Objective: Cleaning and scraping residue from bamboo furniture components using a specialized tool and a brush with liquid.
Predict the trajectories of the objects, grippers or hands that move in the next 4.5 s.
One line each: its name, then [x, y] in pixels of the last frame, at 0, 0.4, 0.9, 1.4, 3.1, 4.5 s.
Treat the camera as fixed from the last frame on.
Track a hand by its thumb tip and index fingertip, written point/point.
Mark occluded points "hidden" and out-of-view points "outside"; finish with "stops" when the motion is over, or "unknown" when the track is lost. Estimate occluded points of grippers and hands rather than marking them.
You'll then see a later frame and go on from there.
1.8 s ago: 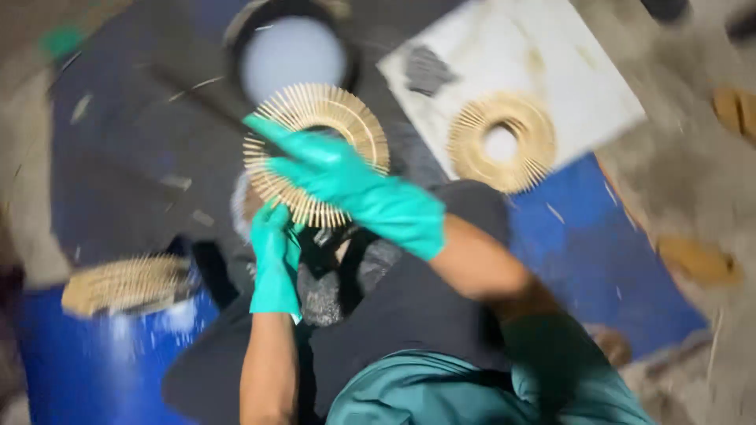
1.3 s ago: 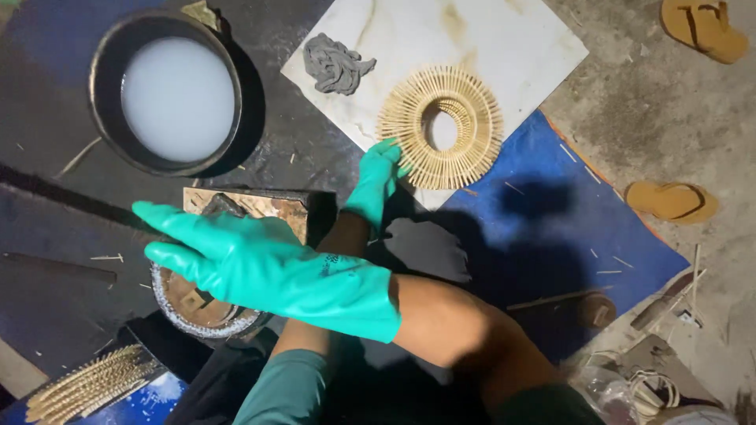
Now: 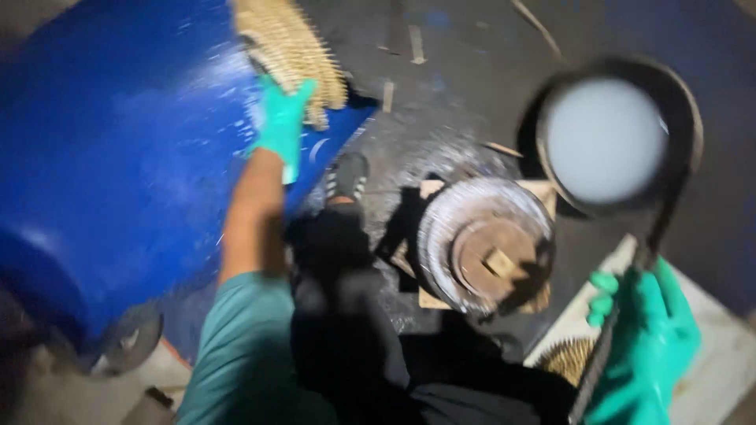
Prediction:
long dark metal scraper: [632, 295] [602, 271] [620, 306] [599, 359] [601, 318] [482, 274]
spoked bamboo ring: [274, 65] [258, 92] [230, 143] [445, 143] [555, 382] [555, 382]
spoked bamboo ring: hidden [275, 96] [275, 96] [275, 96] [247, 77] outside
left hand: [312, 85]/[273, 58] [275, 99]/[249, 90] [171, 178]/[174, 168] [362, 182]/[375, 168] [266, 74]/[223, 57] [708, 271]/[683, 272]
right hand: [638, 279]/[641, 253] [605, 263]/[612, 242] [630, 307]/[641, 280] [649, 324]/[641, 296] [662, 336]/[661, 324] [521, 307]/[519, 302]

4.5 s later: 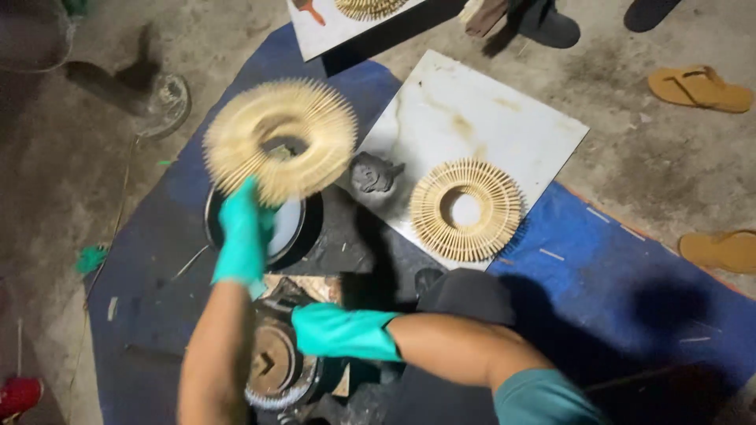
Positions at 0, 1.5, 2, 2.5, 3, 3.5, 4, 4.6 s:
long dark metal scraper: [289, 307] [414, 246] [354, 209] [355, 206] [392, 237] [367, 201] [355, 209] [342, 203]
spoked bamboo ring: [281, 139] hidden hidden hidden [493, 60] stops
spoked bamboo ring: hidden [207, 410] [221, 397] outside [206, 369] [291, 253] [311, 258] [312, 257]
left hand: [254, 182]/[263, 191] [208, 392]/[202, 413] [223, 374]/[213, 403] outside outside [290, 308]/[276, 293] [298, 298]/[273, 303] [303, 300]/[276, 303]
right hand: [335, 271]/[340, 267] [373, 236]/[372, 218] [357, 218]/[359, 207] [352, 208]/[350, 197] [351, 215]/[352, 215] [345, 185]/[343, 204] [340, 221]/[346, 216] [333, 218]/[339, 210]

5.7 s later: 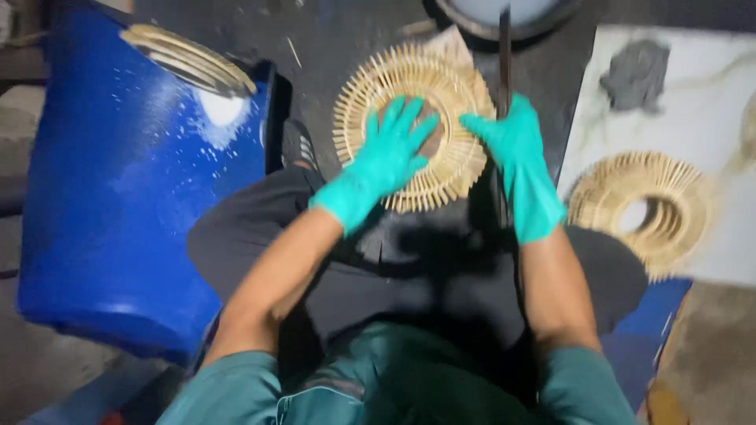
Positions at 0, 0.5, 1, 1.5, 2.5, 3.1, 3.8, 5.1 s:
long dark metal scraper: [504, 118] [507, 145] [466, 265] [468, 282] [465, 296] [458, 299] [472, 304] [474, 297]
spoked bamboo ring: [413, 128] [386, 101] [399, 77] [435, 102] [422, 110] [407, 93] [400, 92] [395, 97]
left hand: [423, 172]/[427, 122] [333, 150]/[330, 128] [325, 140]/[313, 115] [348, 169]/[325, 133] [341, 165]/[325, 137] [329, 153]/[312, 132] [331, 159]/[312, 137] [319, 152]/[296, 130]
right hand: [460, 121]/[482, 96] [501, 128]/[490, 122] [456, 251]/[454, 202] [449, 267]/[430, 227] [440, 274]/[425, 239] [438, 275]/[420, 238] [457, 268]/[444, 224] [445, 277]/[424, 243]

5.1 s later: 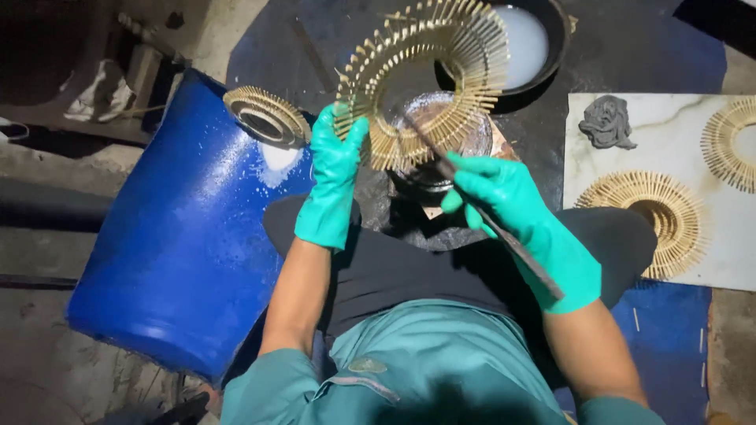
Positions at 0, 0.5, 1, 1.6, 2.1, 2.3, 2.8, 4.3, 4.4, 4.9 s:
long dark metal scraper: [482, 207] [478, 190] [483, 211] [468, 210] [478, 201] [474, 195] [475, 212] [485, 143] [483, 141] [478, 147]
spoked bamboo ring: [422, 83] [419, 78] [428, 86] [416, 87] [433, 87] [419, 90] [419, 95] [416, 159] [415, 157] [411, 154]
left hand: [364, 122]/[351, 106] [369, 132]/[357, 116] [371, 130]/[358, 113] [364, 137]/[348, 121] [377, 137]/[364, 116] [365, 130]/[354, 114] [359, 135]/[347, 120] [373, 177]/[363, 165] [372, 174]/[363, 163] [426, 179]/[407, 141]
right hand: [458, 181]/[442, 166] [463, 159]/[452, 139] [458, 183]/[440, 171] [452, 176]/[438, 162] [463, 167]/[445, 156] [459, 164]/[444, 153] [456, 178]/[440, 171] [459, 148]/[467, 151] [458, 145]/[465, 148] [453, 144]/[459, 150]

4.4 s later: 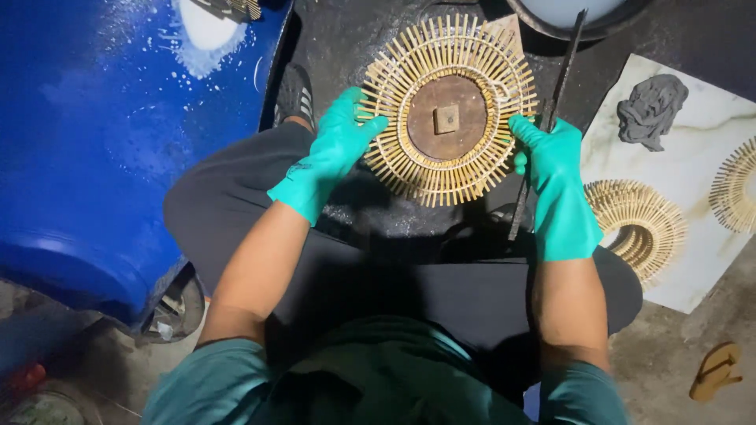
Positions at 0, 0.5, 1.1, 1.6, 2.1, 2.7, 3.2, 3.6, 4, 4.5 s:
long dark metal scraper: [548, 124] [538, 130] [542, 124] [536, 107] [524, 139] [524, 173] [543, 147] [557, 122] [527, 175] [549, 222]
spoked bamboo ring: [448, 112] [443, 110] [447, 116] [448, 111] [453, 114] [453, 117] [462, 136] [472, 125] [457, 131] [451, 115]
left hand: [382, 121]/[369, 93] [453, 152]/[444, 89] [448, 164]/[474, 106] [454, 160]/[479, 102] [459, 160]/[483, 107] [455, 159]/[486, 113] [456, 178]/[490, 128] [469, 173]/[506, 119] [449, 167]/[486, 134] [437, 139]/[457, 84]
right hand: [513, 118]/[518, 122] [506, 116]/[510, 122] [510, 123]/[513, 130] [515, 120]/[548, 117] [501, 131]/[509, 126] [504, 138]/[512, 130] [512, 142]/[520, 118] [520, 132]/[551, 124] [508, 154]/[530, 144] [572, 211]/[562, 188]

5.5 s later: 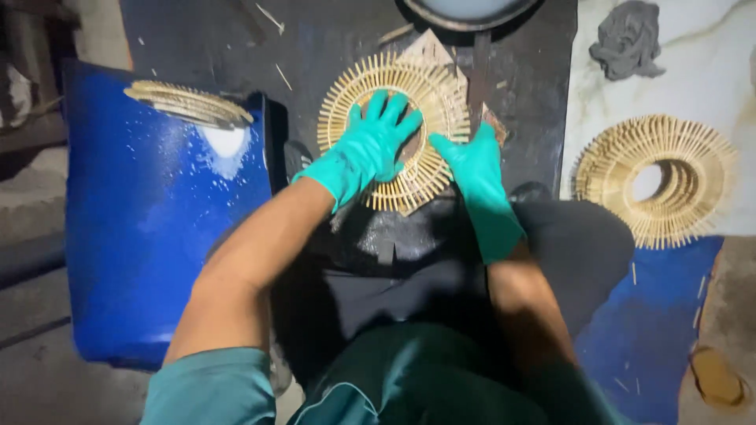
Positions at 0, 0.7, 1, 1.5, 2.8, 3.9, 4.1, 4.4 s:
long dark metal scraper: [481, 124] [497, 213] [464, 216] [486, 233] [482, 231] [483, 235] [480, 232] [475, 210]
spoked bamboo ring: [395, 132] [390, 119] [389, 121] [390, 119] [385, 118] [396, 123] stops
left hand: [399, 167]/[422, 109] [400, 145]/[371, 90] [398, 152]/[372, 93] [391, 152]/[373, 91] [405, 149]/[397, 98] [411, 149]/[391, 96] [405, 148]/[398, 96] [405, 151]/[403, 104]
right hand: [435, 135]/[460, 110] [501, 174]/[500, 148] [456, 194]/[450, 169] [484, 214]/[483, 193] [488, 204]/[490, 180] [486, 211]/[483, 189] [482, 203]/[487, 175] [469, 193]/[466, 172]

